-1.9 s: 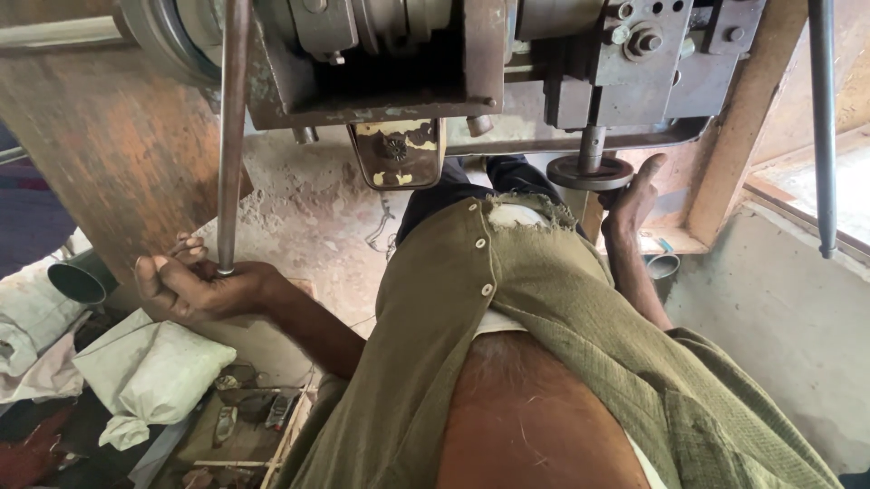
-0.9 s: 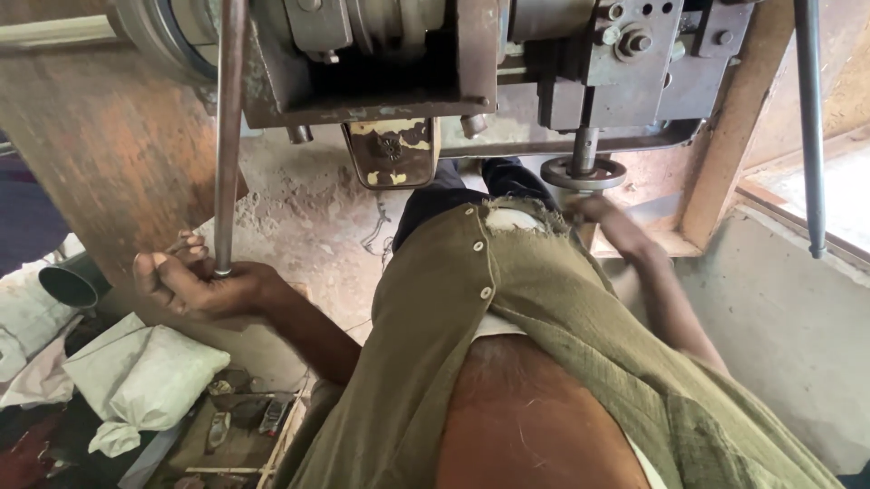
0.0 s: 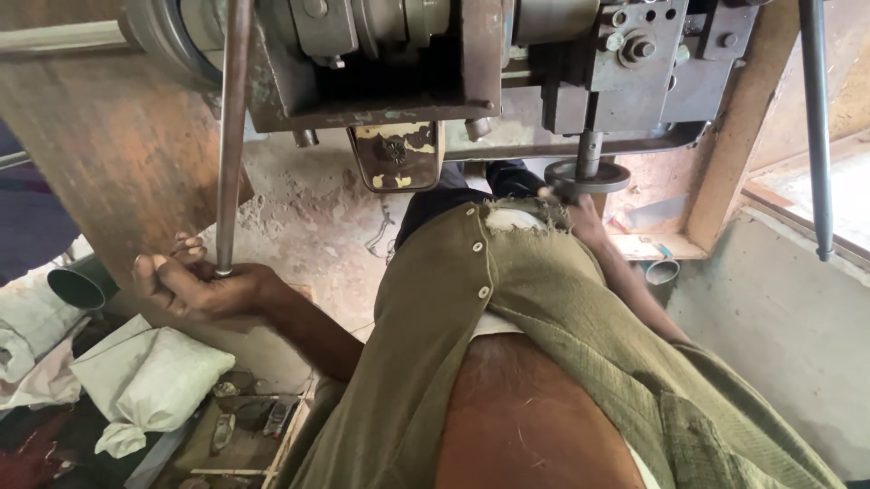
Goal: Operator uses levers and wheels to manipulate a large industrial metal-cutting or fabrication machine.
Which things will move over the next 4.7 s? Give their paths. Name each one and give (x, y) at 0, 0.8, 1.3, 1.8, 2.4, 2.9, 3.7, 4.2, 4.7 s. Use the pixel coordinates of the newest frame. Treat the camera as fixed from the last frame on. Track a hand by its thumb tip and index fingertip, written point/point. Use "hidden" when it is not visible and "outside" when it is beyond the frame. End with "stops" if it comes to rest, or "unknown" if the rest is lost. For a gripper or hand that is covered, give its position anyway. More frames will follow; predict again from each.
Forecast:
round metal handwheel: (587, 177) (591, 174) (588, 173) (584, 170) (575, 160) (538, 169) stops
long shiny steel lever: (232, 121) (234, 117) (232, 121) (227, 120) (253, 134) (255, 140) (252, 151) (252, 154) (257, 157)
left hand: (180, 251)/(172, 247) (177, 263)/(169, 254) (185, 255)/(161, 265) (173, 255)/(178, 236) (217, 240)/(203, 224) (240, 203)/(236, 189) (232, 195)/(231, 180) (233, 202)/(234, 191) (239, 209)/(237, 195)
right hand: (570, 186)/(559, 179) (671, 167)/(611, 167) (619, 169)/(592, 179) (585, 197)/(566, 198) (554, 175)/(541, 171) (586, 136)/(693, 41) outside outside outside

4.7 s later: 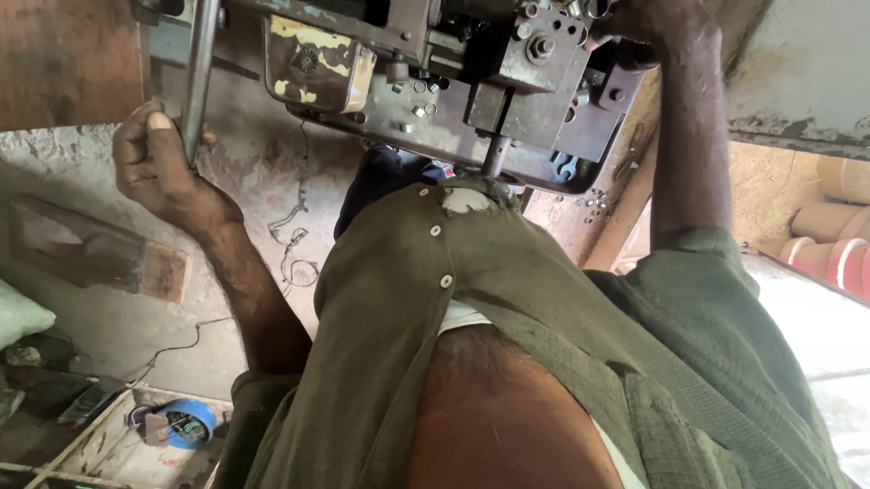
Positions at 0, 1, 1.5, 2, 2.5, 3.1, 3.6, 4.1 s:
long shiny steel lever: (200, 71) (196, 89) (199, 93) (197, 95) (199, 96) (200, 97) (206, 99) (210, 98)
left hand: (158, 124)/(158, 107) (147, 131)/(149, 115) (149, 134)/(151, 116) (146, 136)/(148, 116) (147, 136)/(150, 116) (147, 138)/(148, 122) (152, 140)/(154, 124) (159, 141)/(159, 123)
right hand: (592, 42)/(610, 22) (578, 33)/outside (581, 22)/outside (584, 13)/outside (567, 12)/outside (571, 14)/outside outside outside

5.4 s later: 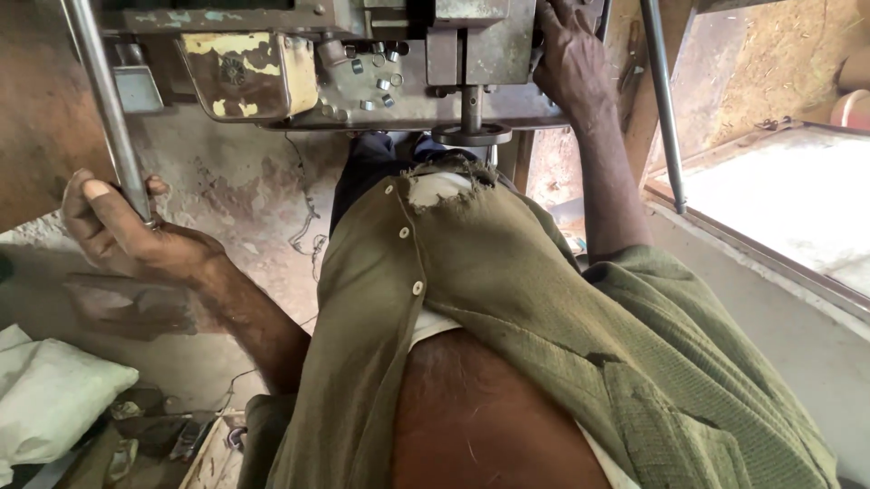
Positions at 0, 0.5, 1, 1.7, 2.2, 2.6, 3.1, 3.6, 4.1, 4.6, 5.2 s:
long shiny steel lever: (105, 95) (95, 86) (111, 88) (123, 93) (124, 96) (127, 101) (136, 100) (160, 117) (172, 136) (188, 119) (228, 92)
left hand: (95, 195)/(90, 174) (83, 194)/(79, 177) (85, 192)/(84, 177) (89, 202)/(85, 182) (90, 202)/(87, 182) (97, 198)/(91, 179) (102, 197)/(98, 183) (123, 187)/(120, 171) (174, 180)/(160, 165) (198, 186)/(170, 156) (240, 189)/(203, 127)
right hand: (559, 55)/outside (541, 40)/(539, 19) (554, 16)/(555, 24) (535, 27)/(537, 34) (544, 27)/(547, 31) (579, 28)/(580, 27) (605, 67)/(605, 60) (623, 32)/(624, 19) (600, 68)/(605, 53) (419, 113)/(416, 82) (427, 58)/(432, 61)

